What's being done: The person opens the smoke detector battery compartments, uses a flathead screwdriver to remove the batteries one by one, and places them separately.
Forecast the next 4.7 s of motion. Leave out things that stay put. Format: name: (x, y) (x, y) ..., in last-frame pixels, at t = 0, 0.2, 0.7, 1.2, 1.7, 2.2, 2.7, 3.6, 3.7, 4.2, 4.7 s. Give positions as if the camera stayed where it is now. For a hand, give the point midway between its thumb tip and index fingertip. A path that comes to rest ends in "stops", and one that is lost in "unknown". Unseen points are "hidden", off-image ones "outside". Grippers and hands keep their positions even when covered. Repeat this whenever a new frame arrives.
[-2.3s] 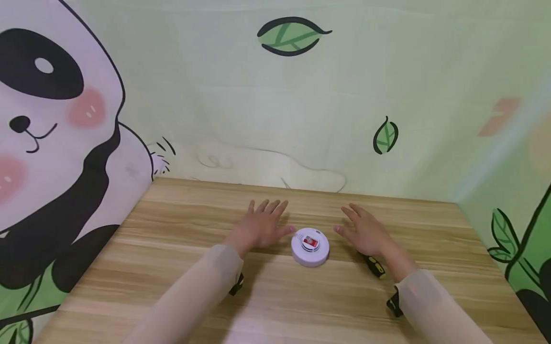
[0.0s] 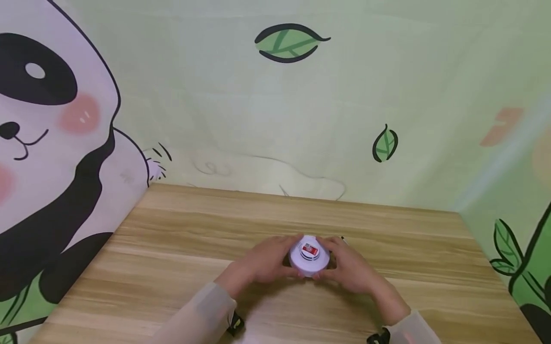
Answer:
round white smoke detector: (309, 256) (308, 255) (307, 254) (305, 251) (305, 245) (304, 241) (304, 238) (305, 234) (305, 232) (309, 233) (308, 237)
left hand: (298, 247) (296, 245) (295, 244) (293, 243) (291, 237) (290, 234) (292, 234) (291, 231) stops
right hand: (309, 248) (307, 247) (306, 246) (304, 243) (306, 239) (307, 235) (306, 235) (308, 233) (308, 232) (311, 234) (309, 237)

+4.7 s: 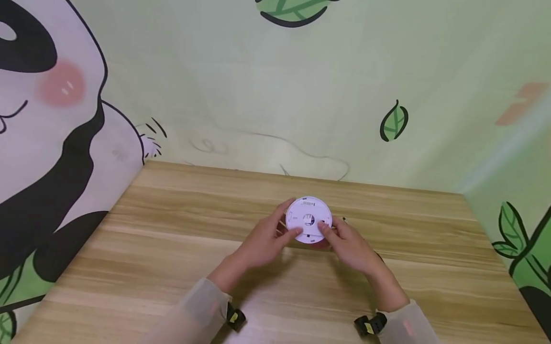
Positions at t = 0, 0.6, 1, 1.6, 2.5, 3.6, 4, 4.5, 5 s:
round white smoke detector: (309, 220) (307, 226) (307, 230) (306, 238) stops
white oblong cover plate: (309, 220) (307, 225) (307, 229) (307, 237) stops
left hand: (295, 210) (295, 214) (294, 217) (294, 223) stops
right hand: (310, 220) (310, 233) (307, 234) (310, 240) (310, 240) (311, 230) (305, 232) stops

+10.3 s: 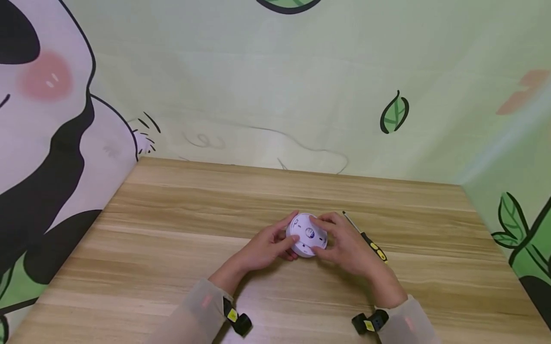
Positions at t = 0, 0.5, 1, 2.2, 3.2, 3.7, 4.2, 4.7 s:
white oblong cover plate: (309, 232) (309, 231) (308, 229) (308, 229) (310, 229) (313, 228) (318, 222) (323, 219)
right hand: (304, 229) (304, 233) (304, 234) (305, 234) (304, 236) (306, 233) (310, 226) (314, 222)

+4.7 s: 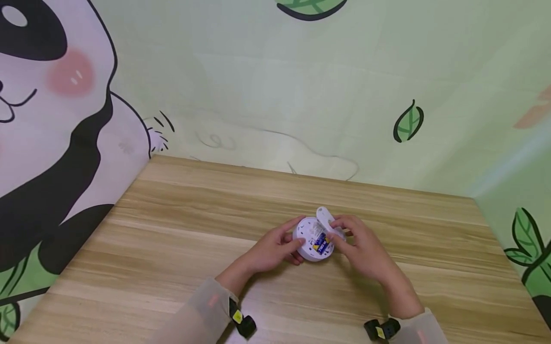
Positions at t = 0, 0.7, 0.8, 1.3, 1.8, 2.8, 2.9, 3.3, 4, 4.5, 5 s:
white oblong cover plate: (331, 225) (345, 224) (347, 224) (349, 231) (344, 238) stops
right hand: (323, 227) (333, 225) (335, 224) (337, 228) (331, 238) (328, 237) (329, 236) (331, 230) (347, 223) (352, 223) (355, 226)

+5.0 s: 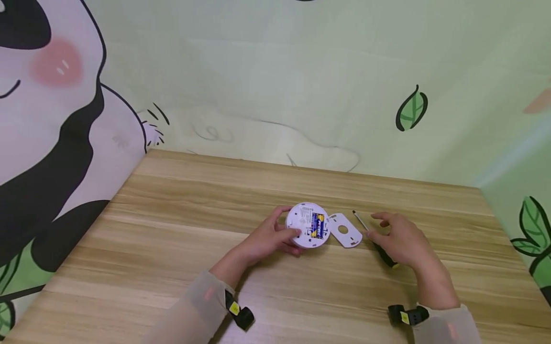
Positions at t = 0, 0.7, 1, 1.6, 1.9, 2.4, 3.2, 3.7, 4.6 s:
round white smoke detector: (308, 226) (299, 218) (294, 219) stops
black and yellow screwdriver: (375, 240) (375, 240) (375, 240) (372, 234) (365, 220) (346, 229) (340, 232) stops
right hand: (357, 219) (356, 224) (359, 229) (361, 227) (353, 224) (339, 232) (331, 231) stops

